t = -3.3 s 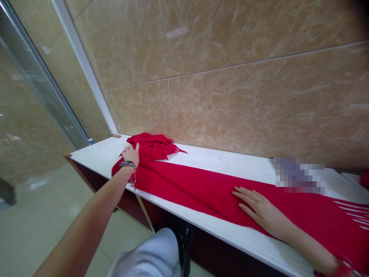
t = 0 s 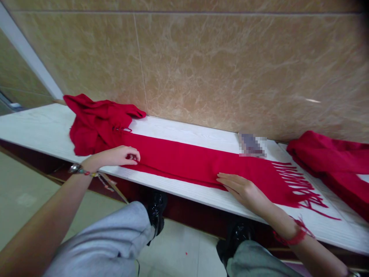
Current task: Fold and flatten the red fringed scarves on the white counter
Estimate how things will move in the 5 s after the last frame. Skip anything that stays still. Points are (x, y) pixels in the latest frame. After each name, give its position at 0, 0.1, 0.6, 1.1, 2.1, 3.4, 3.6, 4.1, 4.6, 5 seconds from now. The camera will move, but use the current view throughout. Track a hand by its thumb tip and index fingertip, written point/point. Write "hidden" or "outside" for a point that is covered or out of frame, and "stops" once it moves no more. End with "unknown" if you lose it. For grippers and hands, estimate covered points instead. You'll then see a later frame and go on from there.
red fringed scarf: (164, 158) (164, 158) (164, 159) (165, 159) (157, 155) (151, 152) stops
left hand: (137, 163)/(137, 164) (137, 162)/(137, 163) (136, 165)/(136, 167) (150, 165)/(152, 169) (190, 174)/(195, 162) (192, 179)/(186, 156) (191, 180)/(186, 157) unknown
right hand: (226, 186)/(216, 181) (227, 185)/(217, 179) (226, 188)/(214, 183) (233, 184)/(217, 179) (224, 195)/(211, 186) (199, 167)/(202, 153) (200, 167)/(199, 157) (223, 167)/(220, 162) (267, 176)/(267, 171) (217, 167)/(221, 155)

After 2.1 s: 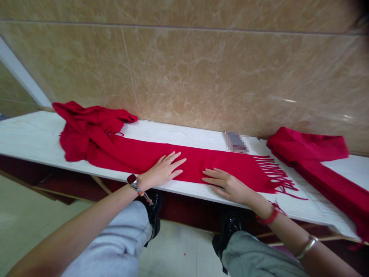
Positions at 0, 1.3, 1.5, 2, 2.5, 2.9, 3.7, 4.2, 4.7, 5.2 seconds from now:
left hand: (181, 171)/(185, 160) (183, 176)/(177, 156) (183, 177)/(178, 156) unknown
right hand: (212, 187)/(201, 181) (189, 165)/(192, 152) (190, 165)/(189, 156) (212, 164)/(209, 159) (250, 168)/(250, 164) (205, 164)/(209, 153) (250, 172)/(247, 163) (223, 162)/(223, 153) (226, 160)/(225, 149) (256, 162)/(257, 154)

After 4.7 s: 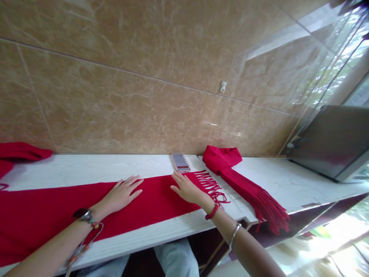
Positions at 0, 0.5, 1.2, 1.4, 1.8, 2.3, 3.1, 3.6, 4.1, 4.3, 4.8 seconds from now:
red fringed scarf: (72, 212) (72, 212) (72, 212) (72, 212) (88, 207) (88, 207) (88, 206) (88, 207) (88, 207) (86, 207) (82, 208)
right hand: (172, 187)/(171, 176) (198, 182)/(198, 174) (214, 185)/(211, 182) (213, 184)/(212, 190) (227, 192)/(226, 192) (204, 188)/(202, 189) (216, 187)/(216, 186) (202, 180)/(204, 178) (191, 174)/(192, 175) (202, 172)/(202, 173) (172, 177)/(172, 181)

